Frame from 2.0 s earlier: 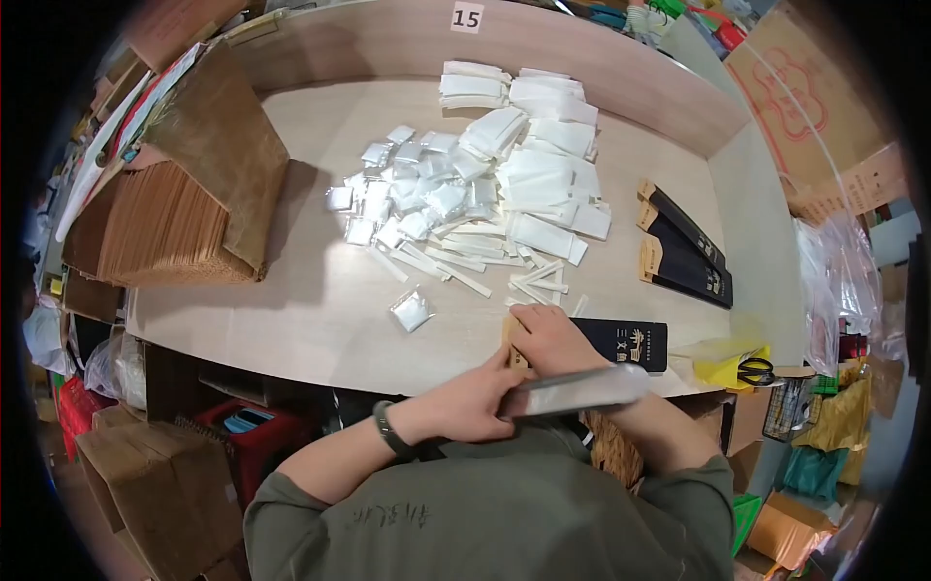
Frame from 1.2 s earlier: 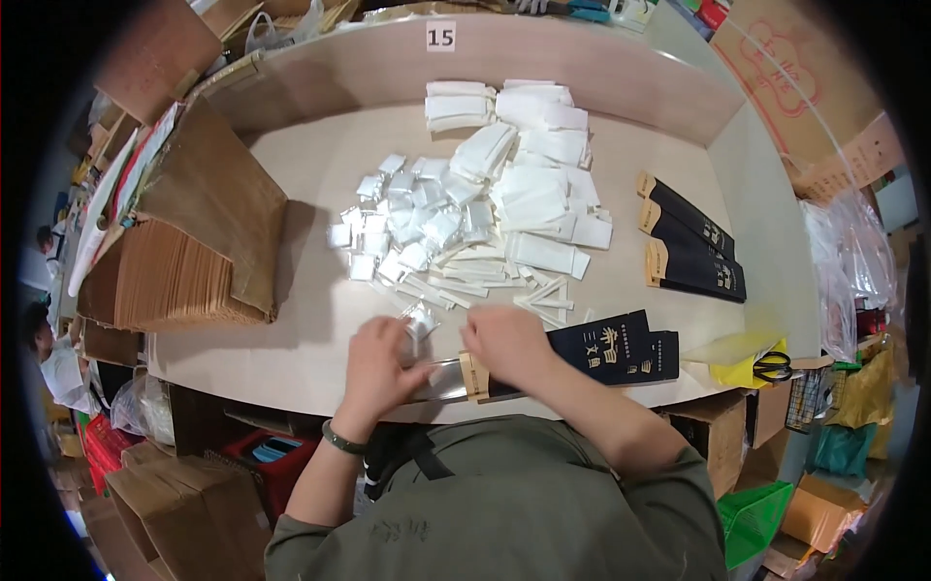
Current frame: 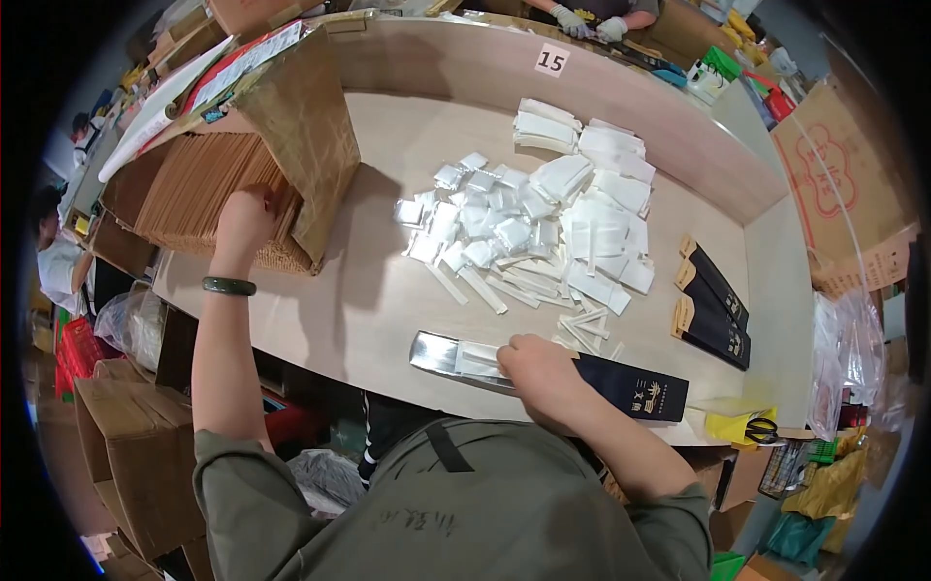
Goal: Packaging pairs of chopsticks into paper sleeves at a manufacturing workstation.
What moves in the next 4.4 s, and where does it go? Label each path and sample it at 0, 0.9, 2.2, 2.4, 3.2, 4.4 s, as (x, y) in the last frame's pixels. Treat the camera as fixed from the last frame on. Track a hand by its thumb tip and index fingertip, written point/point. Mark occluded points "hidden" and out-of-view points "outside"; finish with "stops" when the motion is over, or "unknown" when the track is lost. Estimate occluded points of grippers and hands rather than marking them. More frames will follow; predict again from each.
metal guide scoop: (463, 359) (463, 359) (493, 365) (475, 382) (468, 372) (468, 372)
black paper sleeve: (604, 381) (592, 394) (707, 340) stops
black paper sleeve: hidden (659, 384) (619, 387) (595, 386) (586, 387) (596, 386)
white napkin with wrapped toothpick: hidden hidden (597, 283) (597, 283) (588, 282) (469, 367)
left hand: (266, 200)/(267, 192) (492, 360)/(496, 348) (469, 387)/(470, 344) (470, 405)/(483, 357) (407, 277)/(394, 258) (285, 304)/(293, 309)
right hand: (508, 368)/(510, 364) (509, 396)/(519, 366) (545, 372)/(553, 376) (515, 380)/(522, 380) (600, 289)/(601, 292) (513, 387)/(525, 369)

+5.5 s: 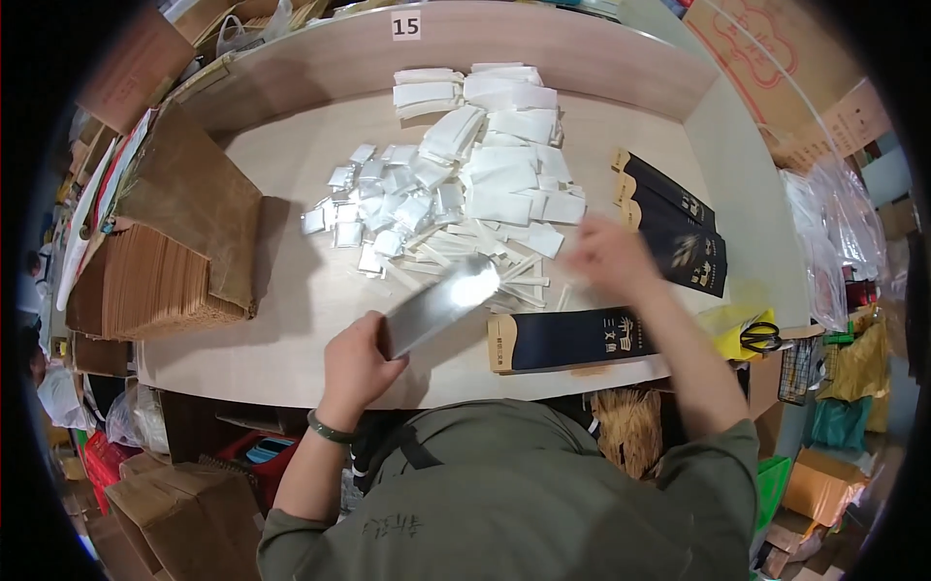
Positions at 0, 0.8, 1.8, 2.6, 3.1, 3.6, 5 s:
metal guide scoop: (433, 309) (438, 356) (395, 370) (395, 370) (395, 370) (395, 370) (414, 325)
black paper sleeve: (575, 338) (584, 336) (544, 344) (544, 344) (541, 334) (555, 345) (684, 267)
white napkin with wrapped toothpick: hidden (537, 237) (499, 206) (474, 269) (406, 354) (415, 360) hidden
left hand: (405, 362)/(389, 334) (404, 394)/(397, 353) (396, 203)/(396, 201) (420, 374)/(424, 362) (186, 269)/(179, 280) (174, 316)/(179, 309) (419, 361)/(392, 347)
right hand: (568, 261)/(584, 270) (497, 341)/(507, 344) (517, 218)/(519, 217) (497, 269)/(500, 265) (433, 357)/(438, 350) (457, 366)/(457, 348) (580, 273)/(589, 250)

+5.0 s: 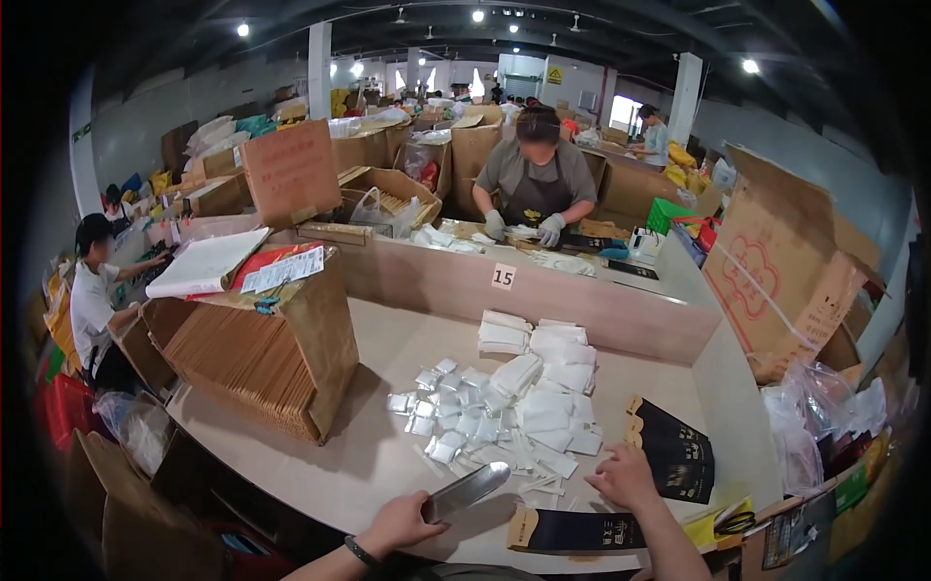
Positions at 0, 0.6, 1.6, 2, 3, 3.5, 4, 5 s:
metal guide scoop: (464, 492) (480, 508) (453, 514) (453, 514) (453, 514) (453, 514) (475, 521) (455, 533)
black paper sleeve: (577, 530) (582, 527) (547, 528) (547, 528) (560, 530) (546, 533) (592, 513) (670, 482)
black paper sleeve: hidden hidden hidden hidden hidden (624, 526) (603, 527) (559, 527)
pair of wooden chopsticks: hidden hidden hidden hidden (420, 522) (448, 516) hidden hidden
white napkin with wrapped toothpick: hidden hidden (547, 428) (525, 418) (445, 519) (446, 519) hidden hidden
left hand: (447, 526)/(426, 511) (447, 536)/(442, 508) (434, 488)/(436, 480) (359, 456)/(352, 440) (366, 518)/(368, 516) (428, 511)/(426, 505) (441, 526)/(434, 513) (443, 558)/(450, 517)
right hand: (588, 483)/(598, 467) (506, 524)/(522, 531) (555, 442)/(557, 442) (534, 437)/(536, 434) (493, 551)/(502, 536) (476, 541)/(476, 520) (515, 528)/(518, 523) (480, 531)/(489, 533)

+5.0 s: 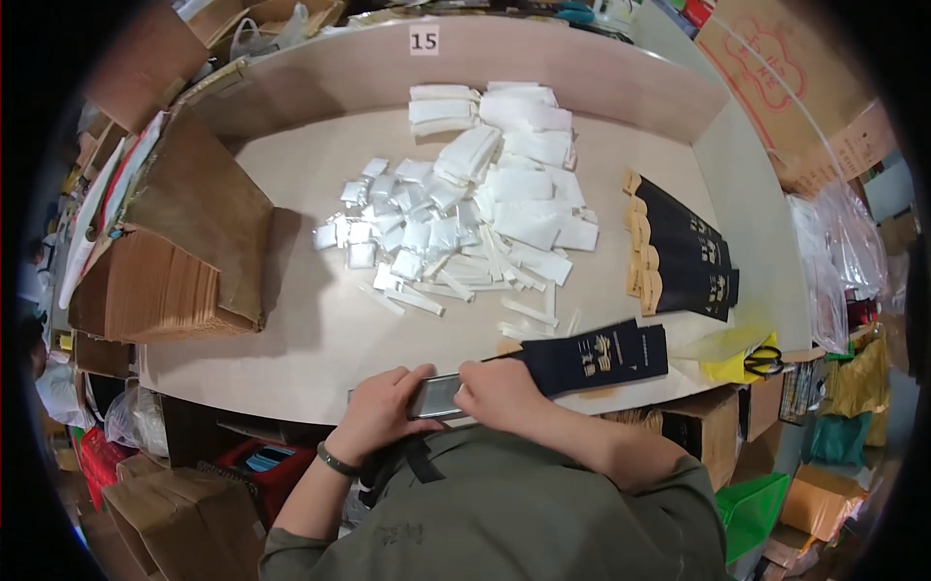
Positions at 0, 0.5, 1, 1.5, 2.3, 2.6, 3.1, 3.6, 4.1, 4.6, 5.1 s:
metal guide scoop: (433, 398) (433, 387) (433, 387) (433, 387) (433, 387) (433, 387) (433, 387) (402, 391) (420, 385) stops
black paper sleeve: (560, 365) (544, 374) stops
white napkin with wrapped toothpick: hidden hidden hidden (535, 249) (554, 228) (521, 263) (561, 294) (410, 389) (418, 388) stops
stack of white napkins: (467, 154) (467, 154) (467, 154) (467, 154) (467, 154) (467, 154) (467, 154) (467, 154) (455, 157) (437, 146) (448, 147)
loose pile of white napkins: (527, 211) (527, 211) (527, 211) (527, 211) (527, 211) (527, 211) (527, 211) (527, 211) (527, 211) (527, 211) (512, 191)
left hand: (433, 425)/(427, 370) (459, 209)/(430, 170) (459, 248)/(453, 213) (439, 247)/(442, 226) (427, 227)/(422, 215) (428, 219)/(417, 202) (416, 237)/(405, 228) (415, 411)/(382, 363) (332, 385)/(313, 362) (191, 354)/(175, 339) (179, 309)/(178, 305)
right hand: (466, 379)/(478, 378) (492, 273)/(505, 265) (526, 259)/(529, 257) (553, 260)/(552, 250) (542, 245)/(544, 248) (515, 277)/(518, 278) (550, 311)/(554, 315) (442, 390)/(443, 383) (475, 189)/(455, 172) (453, 170)/(448, 127) (535, 230)/(546, 192)

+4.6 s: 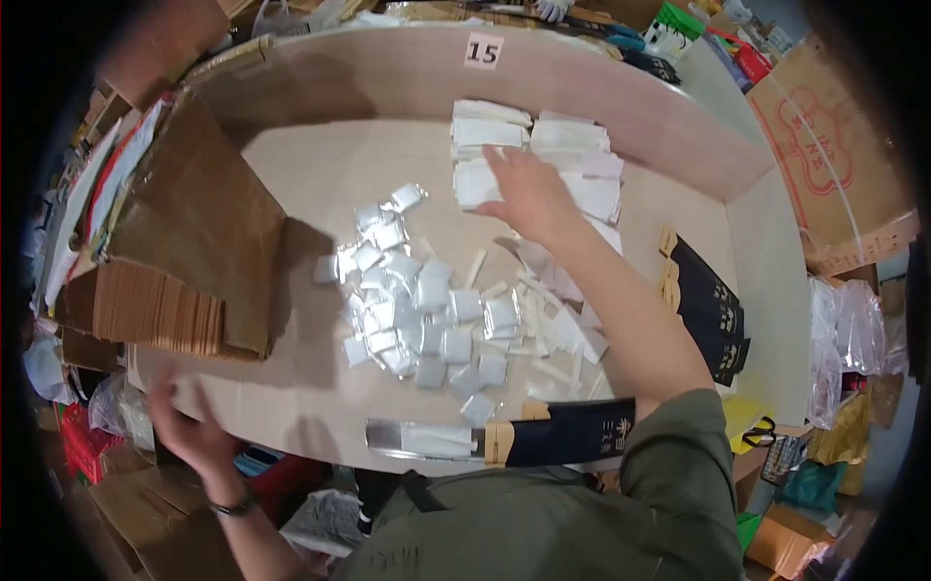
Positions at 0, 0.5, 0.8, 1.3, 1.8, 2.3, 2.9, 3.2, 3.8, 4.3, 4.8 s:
metal guide scoop: (444, 442) (444, 442) (444, 442) (444, 442) (444, 442) (444, 395) (469, 414) (449, 446) (449, 428) stops
black paper sleeve: (563, 439) (563, 439) (578, 434) (572, 432) (564, 436) (698, 367) stops
black paper sleeve: hidden hidden hidden hidden (653, 431) (653, 431) (604, 428) (576, 431) (563, 434) stops
pair of wooden chopsticks: hidden hidden (140, 287) (392, 431) (452, 423) hidden hidden hidden hidden hidden hidden
small clear plastic packet: hidden hidden hidden hidden hidden hidden hidden hidden (424, 320) (432, 405) (417, 419)
white napkin with wrapped toothpick: hidden hidden hidden hidden hidden hidden hidden hidden hidden (556, 328) (575, 328)
loose pile of white napkins: (560, 269) (554, 246) stops
left hand: (190, 383)/(172, 366) (174, 320)/(173, 313) (142, 323)/(147, 320) (324, 436)/(329, 432) (437, 425)/(433, 413) (415, 448)/(404, 416) (433, 448)/(426, 414) (436, 470)/(436, 425) (432, 331)/(435, 322) (430, 432)/(437, 410) (188, 294)/(182, 281)
right hand: (494, 211)/(496, 161) (568, 286)/(584, 247) (501, 448)/(488, 422) (493, 468)/(474, 452) (484, 459)/(483, 433) (594, 379)/(611, 380) (518, 432)/(534, 431) (485, 431)/(496, 429) (515, 331)/(531, 326) (550, 334)/(553, 331) (578, 342)/(584, 342)

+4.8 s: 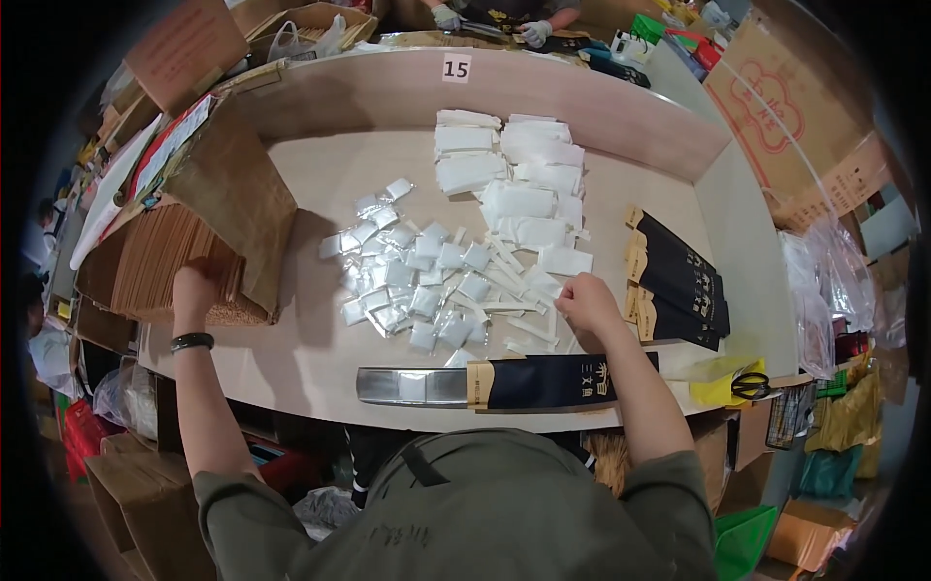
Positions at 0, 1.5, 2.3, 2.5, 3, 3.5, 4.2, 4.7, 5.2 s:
metal guide scoop: (436, 386) (436, 386) (521, 376) (536, 383) (440, 375) (449, 386) stops
black paper sleeve: (545, 381) (551, 387) (679, 326) stops
black paper sleeve: hidden (623, 367) (623, 367) (597, 374) (585, 372) (556, 377) stops
small clear plastic packet: hidden hidden hidden hidden hidden (424, 332) (422, 384) (419, 385) hidden
white napkin with wrapped toothpick: (556, 295) (431, 377) hidden hidden hidden hidden hidden hidden hidden
white napkin with wrapped toothpick: (564, 260) (564, 260) (564, 260) (564, 260) (564, 260) (564, 260) (562, 260) (450, 323) (416, 385)
left hand: (210, 263)/(206, 254) (405, 369)/(402, 360) (478, 436)/(486, 397) (479, 429)/(485, 395) (411, 415)/(407, 364) (442, 358)/(433, 312) (416, 392)/(413, 369) (209, 262)/(208, 256) (215, 264)/(214, 255)
right hand: (559, 307)/(566, 308) (473, 406)/(475, 379) (561, 387)/(562, 357) (513, 398)/(521, 374) (505, 371)/(518, 373) (497, 327)/(503, 322) (576, 265)/(578, 262) (472, 335)/(477, 334) (441, 386)/(446, 379)

